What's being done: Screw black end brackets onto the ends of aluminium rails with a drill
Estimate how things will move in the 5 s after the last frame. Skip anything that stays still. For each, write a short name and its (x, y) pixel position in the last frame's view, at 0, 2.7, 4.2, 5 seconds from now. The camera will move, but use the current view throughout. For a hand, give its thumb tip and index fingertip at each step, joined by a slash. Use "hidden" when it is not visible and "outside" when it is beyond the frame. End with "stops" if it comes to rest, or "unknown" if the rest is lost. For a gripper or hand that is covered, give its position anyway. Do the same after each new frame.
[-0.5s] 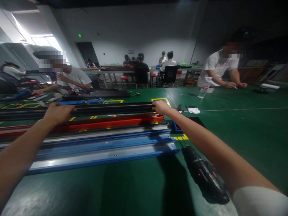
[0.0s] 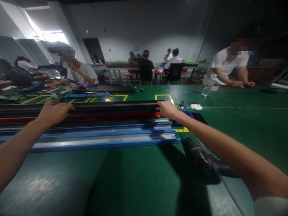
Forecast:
orange aluminium rail: (83, 118) (83, 118) (106, 108) (103, 109)
black aluminium rail: (83, 109) (117, 152) stops
left hand: (67, 112)/(73, 110) (83, 124)/(88, 117) (98, 113)/(102, 107) (98, 114)/(101, 108)
right hand: (156, 110)/(157, 108) (162, 114)/(163, 108) (155, 110)/(156, 108) (155, 108)/(156, 105)

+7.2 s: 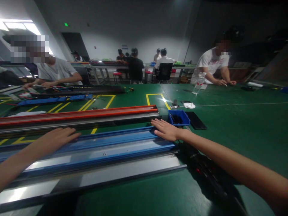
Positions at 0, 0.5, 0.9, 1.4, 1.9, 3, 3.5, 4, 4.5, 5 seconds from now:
black aluminium rail: (92, 179) (92, 179) (92, 179) (92, 179) (92, 179) (92, 179) (92, 179) (92, 179) (77, 183) (81, 182)
blue aluminium rail: (86, 142) (79, 139) (80, 136) (82, 132) (82, 131) (75, 133) stops
blue aluminium rail: (89, 157) (89, 157) (89, 157) (89, 157) (89, 157) (75, 154) (75, 146) (80, 142) (85, 142) (85, 142)
left hand: (67, 137)/(78, 136) (68, 133)/(79, 134) (75, 128)/(83, 126) (76, 123)/(86, 119) (81, 124)/(84, 124) (62, 144)/(74, 144) (72, 137)/(81, 133) (74, 132)/(79, 128) (137, 167)/(137, 147) (138, 181)/(138, 156)
right hand: (154, 133)/(150, 124) (152, 131)/(149, 120) (151, 128)/(149, 117) (150, 124)/(148, 113) (150, 123)/(149, 113) (151, 133)/(150, 119) (149, 128)/(149, 115) (147, 126)/(146, 113) (173, 115)/(173, 110) (172, 118)/(171, 114)

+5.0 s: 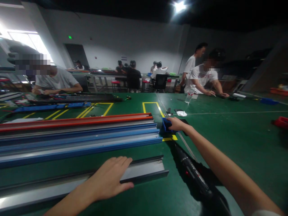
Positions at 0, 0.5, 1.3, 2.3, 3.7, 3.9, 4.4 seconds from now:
black aluminium rail: (79, 184) (73, 184) (74, 185) (72, 186) stops
black end bracket: hidden hidden hidden (163, 156) (163, 163) (162, 160) (157, 166)
left hand: (132, 186)/(133, 161) (110, 189)/(116, 167) (126, 188)/(132, 163) stops
right hand: (166, 125)/(165, 121) (165, 126)/(164, 122) (164, 123)/(165, 120) (161, 149)/(160, 150) (160, 152)/(161, 154) (159, 151)/(162, 153) (160, 160)/(162, 161)

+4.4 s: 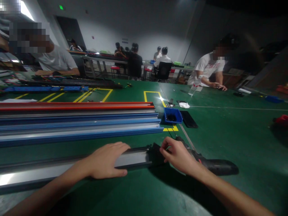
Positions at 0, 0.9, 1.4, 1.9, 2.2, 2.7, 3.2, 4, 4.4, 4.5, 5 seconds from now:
black aluminium rail: (72, 169) (64, 171) (64, 169) (73, 167) (79, 166) (66, 162) stops
black cordless drill: (205, 163) (205, 163) (205, 163) (205, 163) (205, 163) (205, 163) (197, 166) (195, 168) (201, 158) (208, 158) (181, 143)
black end bracket: (156, 154) (148, 157) (143, 157) (138, 156) (138, 156) (137, 160) stops
left hand: (126, 172)/(130, 151) (122, 173)/(129, 153) (116, 175)/(124, 155) (108, 175)/(117, 154) (113, 175)/(120, 153) (154, 140)/(158, 145) (149, 139)/(153, 143) (143, 157)/(149, 161) (140, 156)/(146, 160) (138, 156)/(144, 161) (138, 143)/(141, 142)
right hand: (160, 149)/(162, 150) (152, 161)/(151, 146) (144, 159)/(142, 147) (137, 159)/(134, 152) (137, 162)/(134, 152) (201, 166)/(190, 154) (206, 170)/(193, 152) (210, 166)/(196, 156) (211, 161)/(204, 146) (205, 160)/(202, 146) (185, 148)/(174, 150)

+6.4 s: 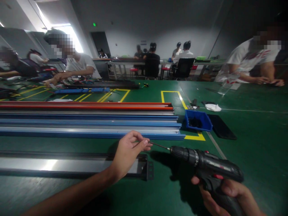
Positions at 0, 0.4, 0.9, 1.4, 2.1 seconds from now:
black aluminium rail: (74, 166) (74, 166) (74, 166) (74, 166) (76, 159)
black cordless drill: (212, 171) (213, 171) (216, 170) (222, 163) (219, 167)
black end bracket: (149, 170) (149, 170) (149, 170) (148, 168) (149, 160)
small black screw: (149, 142) (149, 143) (151, 136) (161, 128) (152, 157)
left hand: (149, 140)/(142, 141) (149, 141)/(142, 141) (149, 143)/(144, 133) (149, 180)/(153, 156) (146, 173)/(152, 151)
right hand: (220, 187)/(194, 180) (222, 187)/(195, 181) (225, 184)/(199, 177) (230, 178)/(211, 170) (235, 186)/(216, 185)

